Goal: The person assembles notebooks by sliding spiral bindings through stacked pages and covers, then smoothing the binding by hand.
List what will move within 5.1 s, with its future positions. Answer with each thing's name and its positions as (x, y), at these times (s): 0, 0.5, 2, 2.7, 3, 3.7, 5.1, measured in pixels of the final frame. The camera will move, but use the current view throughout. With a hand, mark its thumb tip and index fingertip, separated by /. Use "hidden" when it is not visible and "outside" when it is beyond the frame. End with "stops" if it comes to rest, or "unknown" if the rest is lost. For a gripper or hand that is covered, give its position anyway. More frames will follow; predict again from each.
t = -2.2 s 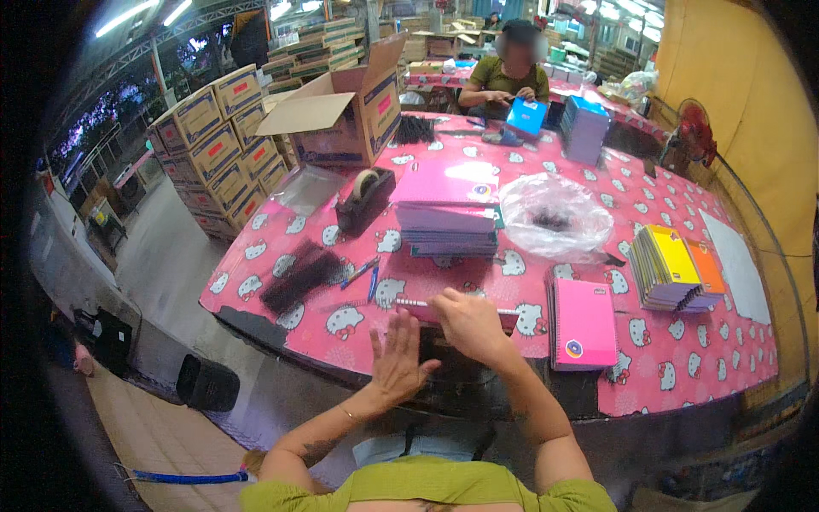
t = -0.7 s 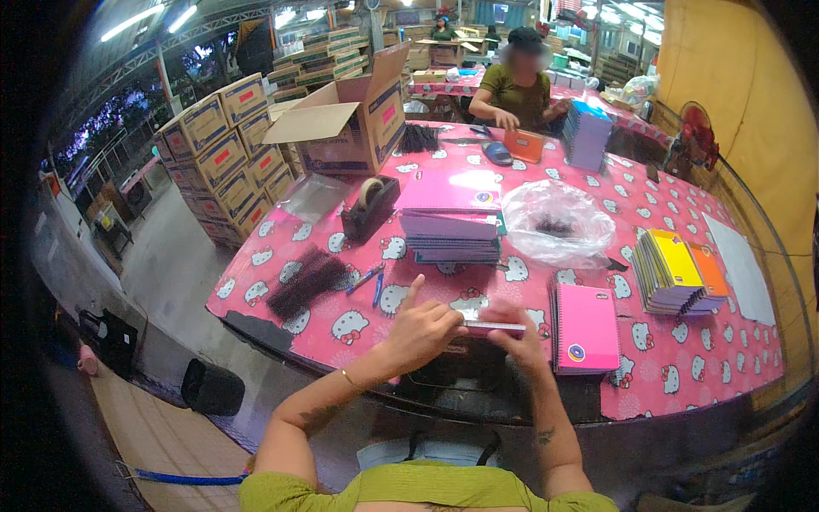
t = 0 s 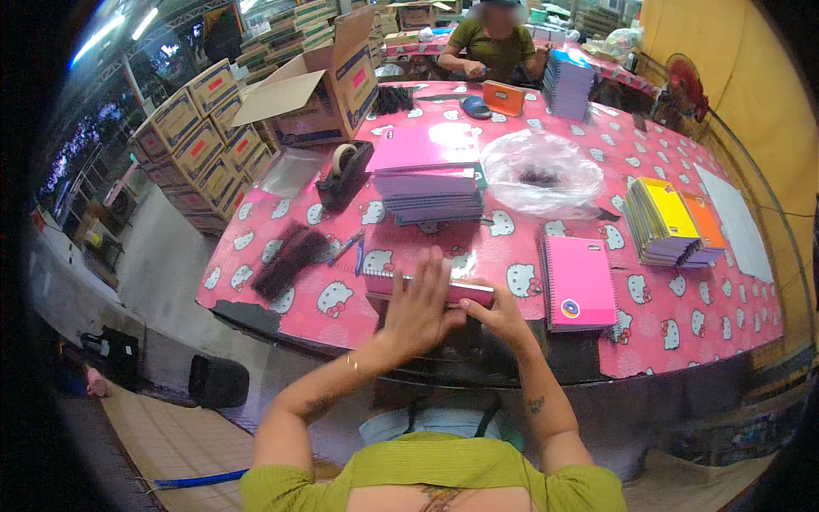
pink notebook: (430, 289) (423, 288) (505, 237) (582, 281) (578, 279) (585, 277) (585, 277)
pink notebook: (424, 147) (424, 147) (424, 147) (424, 147) (424, 147) (428, 140) (451, 290)
left hand: (463, 321)/(442, 263) (474, 306)/(451, 250) (476, 283)/(479, 238) (573, 310)/(571, 284) (565, 327)/(571, 303) (411, 155)/(416, 138) (309, 252)/(301, 246)
right hand: (460, 302)/(454, 286) (457, 308)/(449, 291) (460, 347)/(515, 286) (603, 286)/(617, 266) (600, 284)/(612, 263) (527, 257)/(543, 234) (574, 281)/(566, 275)

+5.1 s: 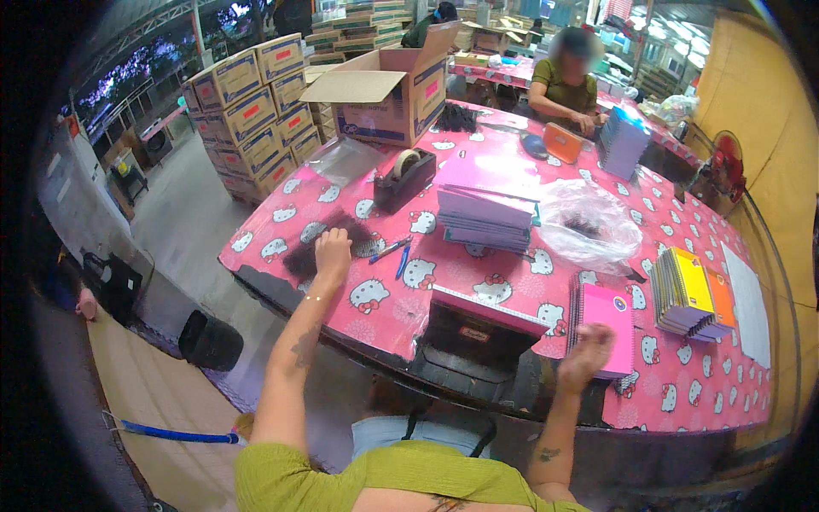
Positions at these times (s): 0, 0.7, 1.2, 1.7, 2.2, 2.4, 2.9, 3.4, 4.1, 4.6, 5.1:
black spiral coil: (330, 239) (388, 284) (388, 289) (382, 292) (394, 288) (399, 288) (409, 290) (398, 292) (407, 294) (432, 288) (450, 294)
clear plastic bag with black scraps: (587, 224) (587, 224) (587, 224) (587, 224) (587, 224) (587, 224) (588, 228) (569, 199) (582, 198) stops
left hand: (350, 243)/(344, 235) (414, 291)/(417, 278) (419, 294)/(419, 292) (426, 297)/(425, 287) (435, 304)/(433, 293) (439, 303)/(435, 286) (438, 295)/(438, 274) (423, 314)/(422, 286) (447, 304)/(444, 291) (466, 347)/(452, 297) (475, 337)/(463, 281)
right hand: (601, 329)/(595, 323) (447, 296)/(449, 287) (445, 295)/(449, 291) (440, 302)/(447, 297) (460, 308)/(457, 298) (467, 311)/(463, 299) (610, 228)/(599, 248) (576, 204)/(580, 213) (468, 318)/(474, 298) (482, 308)/(486, 296) (485, 311)/(487, 302)

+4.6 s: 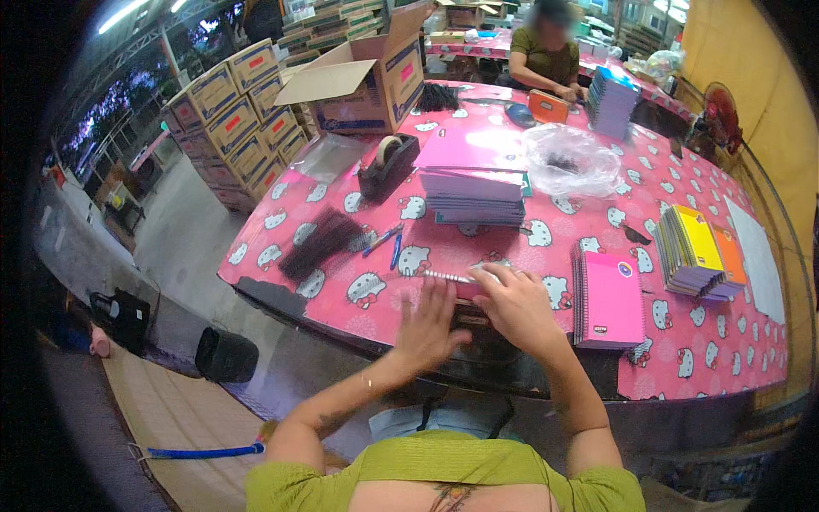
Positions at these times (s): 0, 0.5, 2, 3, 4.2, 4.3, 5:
pink notebook: (480, 288) (477, 290) (459, 292) (454, 293) (610, 294) stops
black spiral coil: (426, 274) (446, 278) (456, 285) (451, 287) (578, 282) (578, 283) (585, 294)
left hand: (470, 330)/(448, 281) (477, 318)/(457, 262) (503, 316)/(481, 253) (496, 305)/(497, 295) (579, 310)/(597, 304) (578, 308)/(596, 302) (450, 183)/(467, 170)
right hand: (478, 289)/(481, 276) (483, 292)/(484, 282) (487, 314)/(483, 297) (515, 303)/(512, 298) (642, 322)/(644, 307) (641, 322)/(642, 308) (570, 299)/(572, 282)

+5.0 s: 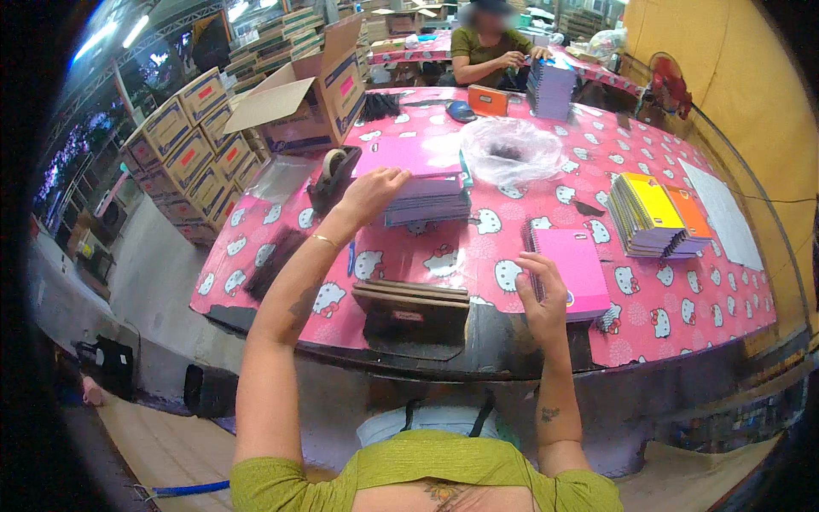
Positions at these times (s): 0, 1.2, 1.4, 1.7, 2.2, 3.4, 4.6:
pink notebook: (409, 157) (426, 289) (447, 287) (439, 286) stops
black spiral coil: hidden hidden hidden (312, 261) (341, 310) (353, 289) (388, 279)
left hand: (392, 186)/(407, 172) (366, 295)/(367, 275) (320, 266)/(313, 257) (329, 256)/(326, 242) (375, 293)/(373, 284) (393, 291)/(386, 280) (446, 325)/(418, 281)
right hand: (520, 278)/(520, 262) (457, 303)/(471, 276) (476, 299)/(493, 268) (413, 295)/(416, 272) (399, 284)/(402, 279) (408, 290)/(406, 280) (461, 287)/(450, 276)

